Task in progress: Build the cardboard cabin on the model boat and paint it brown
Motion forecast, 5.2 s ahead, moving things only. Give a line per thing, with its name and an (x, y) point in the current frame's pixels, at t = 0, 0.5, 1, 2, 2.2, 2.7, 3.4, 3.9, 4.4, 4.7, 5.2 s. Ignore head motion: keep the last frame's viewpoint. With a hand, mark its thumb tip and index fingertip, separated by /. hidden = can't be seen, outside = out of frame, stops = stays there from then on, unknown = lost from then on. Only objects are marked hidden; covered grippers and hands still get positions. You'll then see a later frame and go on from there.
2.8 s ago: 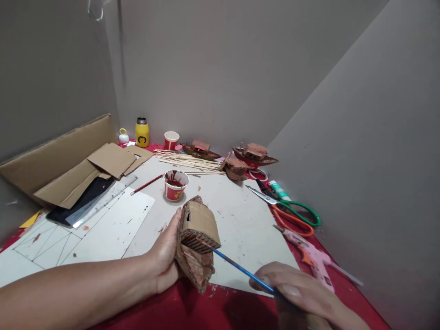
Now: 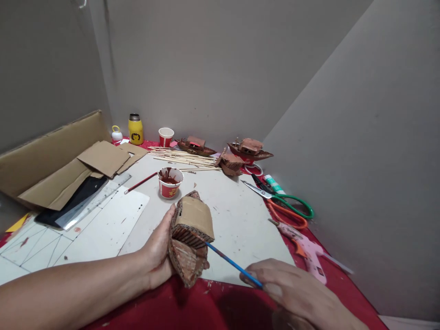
cardboard model boat with tan cabin roof: (190, 237) (191, 238) (192, 242) (194, 241) (193, 241) (191, 238) (184, 224) (184, 225) (186, 228) stops
thin blue paintbrush: hidden hidden (284, 226) (182, 170) (178, 172) (187, 169) (203, 164) (246, 232) (239, 243) (247, 249) (248, 253)
left hand: (175, 205)/(201, 225) (176, 207)/(198, 225) (178, 210)/(203, 231) (177, 210)/(205, 231) (176, 210)/(206, 232) (174, 208)/(204, 234) (169, 201)/(198, 225) stops

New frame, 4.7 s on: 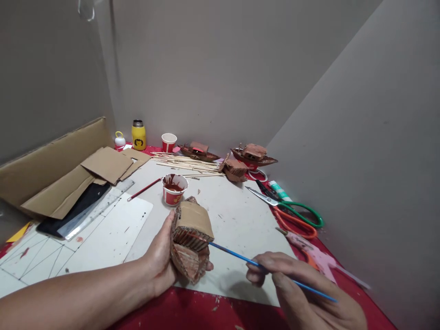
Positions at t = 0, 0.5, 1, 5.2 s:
thin blue paintbrush: (261, 267) (261, 271) (253, 273) hidden
right hand: (272, 271)/(260, 264) (270, 280)/(260, 272) (262, 279)/(252, 275) unknown

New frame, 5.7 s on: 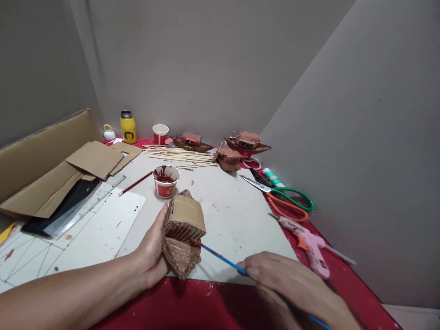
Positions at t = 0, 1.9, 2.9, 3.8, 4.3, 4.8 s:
thin blue paintbrush: (245, 272) (172, 171) (282, 229) (252, 262) (260, 269) (268, 277)
right hand: (262, 280)/(246, 280) (166, 170)/(171, 174) (294, 228)/(293, 226) (257, 265)/(256, 260) unknown

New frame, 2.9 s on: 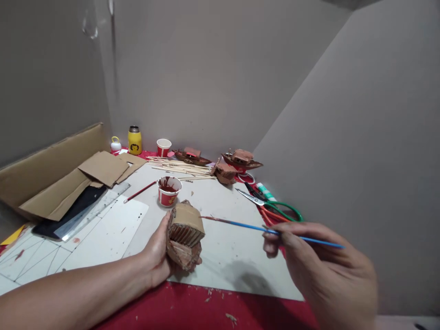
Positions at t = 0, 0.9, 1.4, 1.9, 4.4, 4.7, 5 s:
thin blue paintbrush: (270, 231) (247, 263) (254, 269) (261, 276) (257, 275) (263, 281) (264, 281)
right hand: (279, 230)/(278, 228) (252, 267)/(250, 260) unknown

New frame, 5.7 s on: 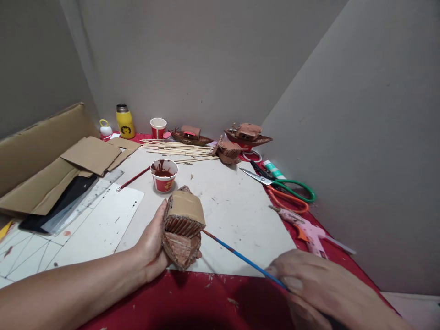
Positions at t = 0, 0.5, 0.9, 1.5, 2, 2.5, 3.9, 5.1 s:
thin blue paintbrush: (274, 279) (265, 277) (263, 276) (282, 273) (265, 239) (197, 161) (182, 159) (274, 239)
left hand: (169, 203)/(195, 216) (169, 202)/(196, 216) (170, 202)/(197, 216) (169, 203)/(197, 222) (171, 201)/(197, 232) (174, 198)/(199, 236) (172, 197)/(199, 233) (169, 201)/(198, 226)
right hand: (286, 294)/(274, 292) (269, 279)/(260, 284) (264, 269)/(255, 282) (283, 276)/(279, 278) (268, 237)/(268, 243) (198, 158)/(199, 163) (181, 156)/(183, 161) (271, 239)/(275, 241)

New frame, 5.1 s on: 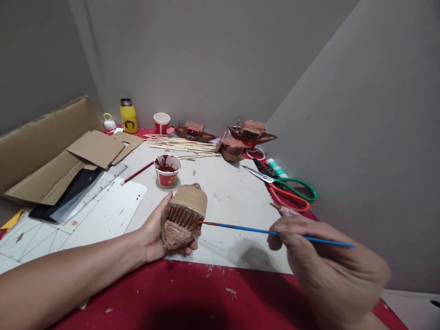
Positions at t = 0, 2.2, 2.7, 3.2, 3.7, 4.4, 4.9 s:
cardboard model boat with tan cabin roof: (184, 217) (187, 221) (187, 223) (188, 224) (189, 224) (190, 226) (190, 228)
thin blue paintbrush: (274, 233) hidden hidden (270, 265) (258, 273) (246, 272) (260, 277)
left hand: (172, 195)/(199, 219) (174, 196)/(198, 217) (174, 195)/(197, 212) (175, 196)/(198, 206) (175, 196)/(200, 209) (176, 197)/(195, 204) (177, 197)/(195, 203)

